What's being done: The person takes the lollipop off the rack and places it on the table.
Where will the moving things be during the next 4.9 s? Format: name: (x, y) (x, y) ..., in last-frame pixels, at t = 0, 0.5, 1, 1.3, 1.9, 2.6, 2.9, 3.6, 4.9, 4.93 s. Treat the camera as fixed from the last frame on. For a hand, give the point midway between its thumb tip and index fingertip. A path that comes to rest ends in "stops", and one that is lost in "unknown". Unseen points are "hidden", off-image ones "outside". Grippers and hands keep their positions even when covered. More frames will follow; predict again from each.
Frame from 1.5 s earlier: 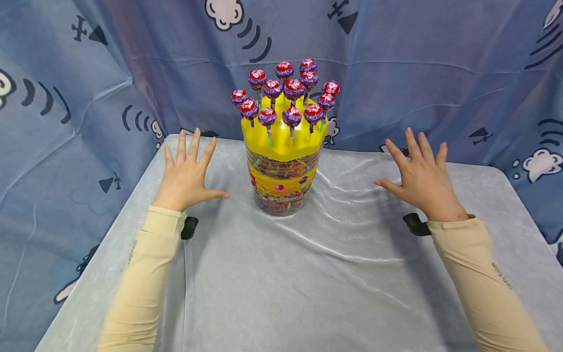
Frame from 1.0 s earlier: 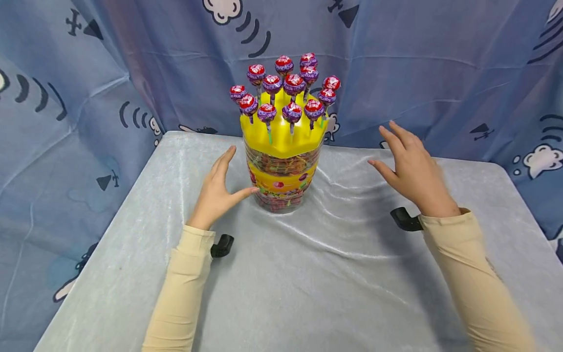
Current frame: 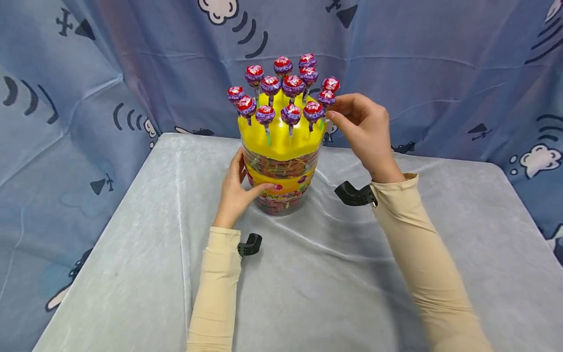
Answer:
purple-red lollipop with yellow stick: (331, 85) (330, 84) (347, 77) (354, 108) (332, 178) (325, 192) stops
right hand: (338, 109) (335, 108) (345, 101) (351, 129) (340, 192) (336, 203) (334, 204) (338, 203) (332, 120) (332, 120)

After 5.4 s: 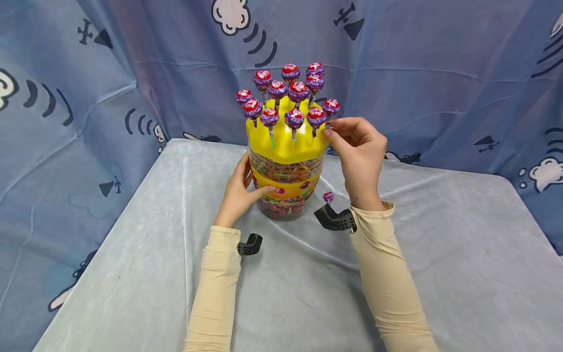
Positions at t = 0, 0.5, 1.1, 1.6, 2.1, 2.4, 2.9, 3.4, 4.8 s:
purple-red lollipop with green stick: (331, 109) (342, 104) (353, 122) (354, 151) (349, 168) (344, 182) (340, 194) (338, 198) (338, 199)
right hand: (337, 126) (343, 121) (354, 140) (356, 166) (354, 181) (351, 195) (351, 203) stops

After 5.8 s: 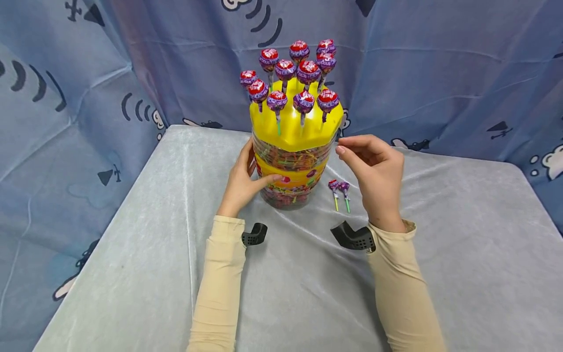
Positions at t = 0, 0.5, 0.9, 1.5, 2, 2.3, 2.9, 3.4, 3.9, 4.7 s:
purple-red lollipop with yellow stick: (327, 102) (327, 102) (326, 100) (335, 99) (361, 101) (370, 110) (378, 141) (371, 157) (356, 174) (356, 186)
right hand: (347, 145) (333, 123) (331, 120) (337, 115) (354, 120) (361, 130) (375, 156) (373, 171) (365, 185) (365, 197)

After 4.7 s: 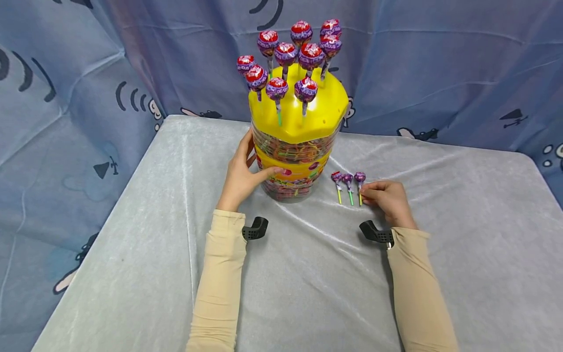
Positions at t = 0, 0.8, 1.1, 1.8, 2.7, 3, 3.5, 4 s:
purple-red lollipop with green stick: (331, 28) (331, 28) (331, 28) (331, 28) (330, 30) (330, 28) (340, 14) (362, 22)
right hand: (370, 190) (370, 190) (372, 183) (369, 106) (338, 62) (339, 61) (344, 50) (361, 58)

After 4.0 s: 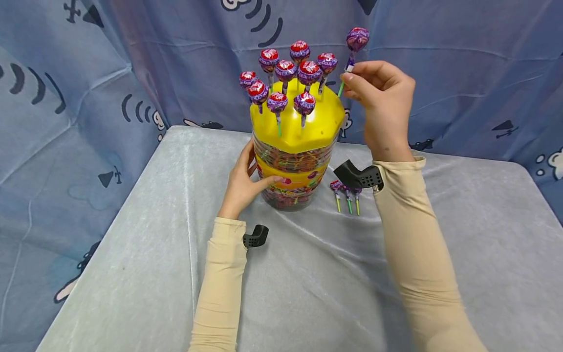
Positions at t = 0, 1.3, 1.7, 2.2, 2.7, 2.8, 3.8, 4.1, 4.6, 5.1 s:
purple-red lollipop with green stick: (356, 41) (381, 138) (378, 157) (373, 169) (371, 183) (371, 185) (368, 191) stops
right hand: (355, 73) (381, 157) (382, 174) (380, 185) (379, 196) (380, 198) (379, 203) (379, 203) (378, 183) (365, 160)

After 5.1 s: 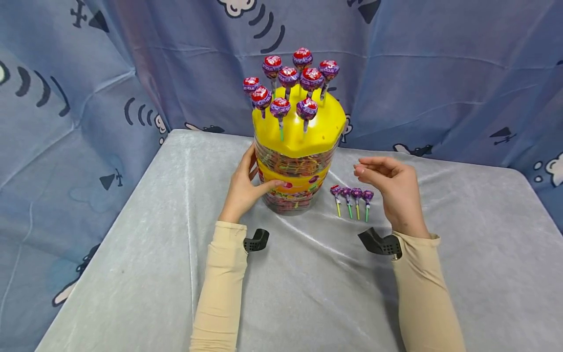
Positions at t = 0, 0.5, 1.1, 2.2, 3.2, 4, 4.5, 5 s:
purple-red lollipop with yellow stick: (328, 70) (328, 70) (328, 70) (330, 72) (349, 68) (374, 119) (383, 151) (387, 170)
right hand: (366, 165) (354, 133) (346, 107) (333, 93) (347, 92) (374, 138) (385, 168) (390, 182)

